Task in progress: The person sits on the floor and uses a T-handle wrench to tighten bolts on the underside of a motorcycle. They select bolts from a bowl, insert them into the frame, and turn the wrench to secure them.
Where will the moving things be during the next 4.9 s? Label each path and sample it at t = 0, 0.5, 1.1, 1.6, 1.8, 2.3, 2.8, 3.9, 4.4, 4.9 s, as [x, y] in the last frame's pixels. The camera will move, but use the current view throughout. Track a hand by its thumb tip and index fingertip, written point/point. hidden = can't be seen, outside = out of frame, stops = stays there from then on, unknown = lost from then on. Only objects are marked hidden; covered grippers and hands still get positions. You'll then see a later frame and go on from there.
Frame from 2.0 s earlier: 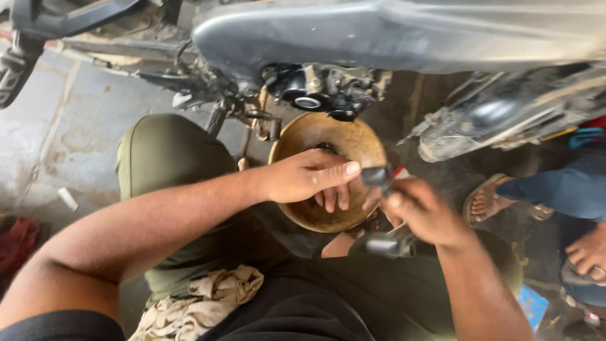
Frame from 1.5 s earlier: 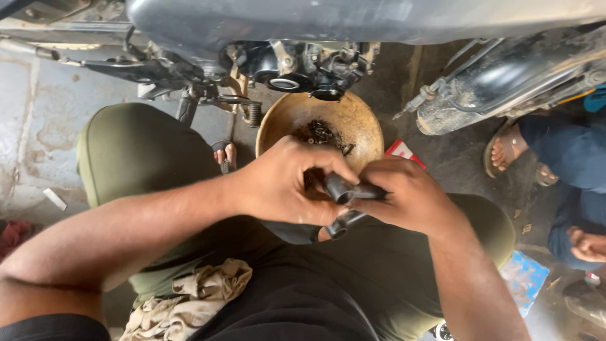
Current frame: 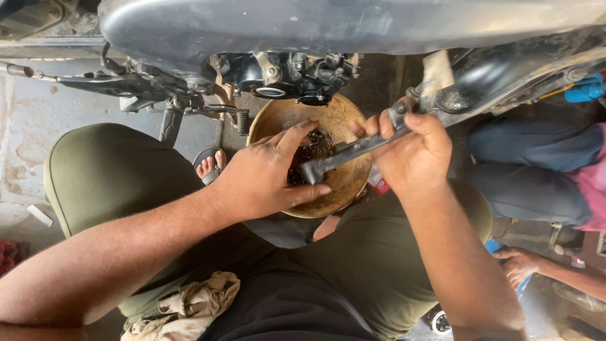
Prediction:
black metal bracket with tube mounts: [377, 139] [306, 160] [413, 128] [444, 90] [439, 81] [429, 77] [428, 63] [402, 74] [415, 62] [427, 55]
left hand: [323, 189]/[310, 125] [304, 168]/[303, 154] [280, 120]/[277, 96] [282, 137]/[284, 112] [277, 138]/[280, 110] [267, 138]/[269, 119] [265, 137]/[268, 123] [403, 64]/[382, 54] [392, 64]/[370, 62] [401, 69]/[387, 50]
right hand: [421, 107]/[413, 101] [324, 183]/[333, 144] [364, 139]/[377, 125] [396, 103]/[413, 85] [395, 99]/[409, 82] [390, 87]/[405, 74] [389, 76]/[402, 68] [383, 76]/[394, 60] [421, 128]/[429, 131] [499, 72]/[475, 68]

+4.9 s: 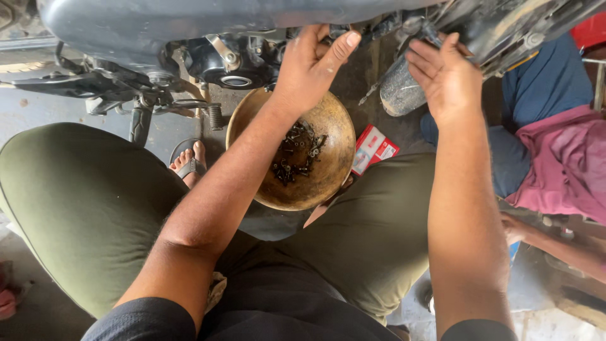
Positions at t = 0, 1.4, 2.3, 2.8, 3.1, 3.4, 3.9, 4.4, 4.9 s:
black metal bracket with tube mounts: [383, 26] [422, 42] [384, 31] [385, 31] [416, 38] [418, 52] [384, 77] [394, 50] [399, 39]
left hand: [354, 38]/[341, 23] [377, 67]/[373, 26] [356, 44]/[347, 26] [355, 55]/[337, 17] [377, 67]/[370, 25] [390, 84]/[383, 54] [350, 97]/[367, 62] [383, 32]/[395, 33] [373, 15]/[386, 24]
right hand: [457, 37]/[436, 37] [519, 7]/[501, 4] [446, 10]/[447, 18] [432, 6]/[444, 5] [477, 13]/[470, 11] [508, 5]/[505, 6] unknown

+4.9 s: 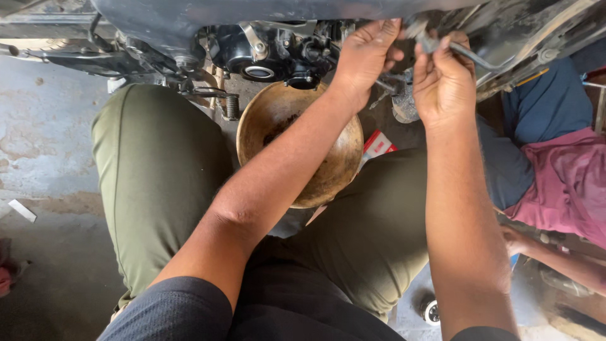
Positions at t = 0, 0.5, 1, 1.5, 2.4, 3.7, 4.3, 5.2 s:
black metal bracket with tube mounts: [421, 43] [418, 53] [413, 61] [414, 51] [405, 31] hidden hidden [409, 49]
left hand: [399, 18]/[409, 28] [410, 30]/[420, 38] [398, 41]/[398, 52] [398, 30]/[397, 45] [391, 18]/[392, 28] [443, 32]/[452, 21] [417, 46]/[432, 46] [390, 36]/[398, 35]
right hand: [444, 28]/[452, 23] [428, 40]/[426, 47] [424, 36]/[423, 42] [432, 30]/[432, 36] [436, 14]/[413, 19] [422, 24]/[420, 22] [416, 32]/[436, 5] [412, 60]/[401, 68]

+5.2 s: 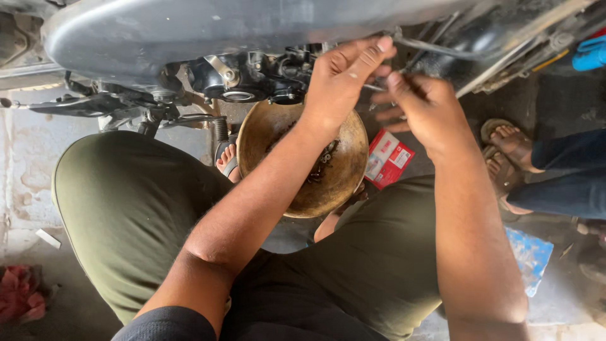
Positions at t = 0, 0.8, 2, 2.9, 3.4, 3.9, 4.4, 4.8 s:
black metal bracket with tube mounts: [402, 57] [416, 59] [442, 50] [434, 40] [430, 41] [428, 40] [421, 45] [426, 39]
left hand: [377, 49]/[388, 44] [380, 75]/[386, 52] [409, 59]/[394, 39] [435, 43]/[395, 59] [412, 39]/[385, 46] [413, 38]/[383, 50] [416, 37]/[387, 51] [399, 45]/[382, 45]
right hand: [407, 68]/[398, 75] [403, 59]/[428, 28] [477, 13]/[487, 3] outside outside outside outside outside/[463, 7]

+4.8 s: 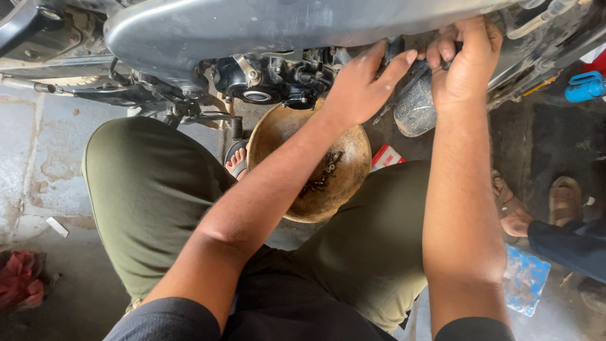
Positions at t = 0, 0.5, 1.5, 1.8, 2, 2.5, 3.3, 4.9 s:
black metal bracket with tube mounts: [424, 59] [410, 66] [401, 63] [392, 56] [391, 54] [395, 57] [392, 56] [381, 54]
left hand: [401, 62]/[386, 63] [335, 70]/[352, 75] [337, 49]/[357, 50] [345, 65]/[369, 70] [354, 67]/[379, 72] [353, 80]/[359, 74] [340, 61]/outside [298, 71]/[323, 34]
right hand: [466, 10]/[456, 34] [488, 3]/[482, 34] [425, 48]/[460, 20] [400, 46]/[440, 24] [407, 46]/[442, 27] [374, 69]/[401, 48] [370, 77]/[389, 70] outside

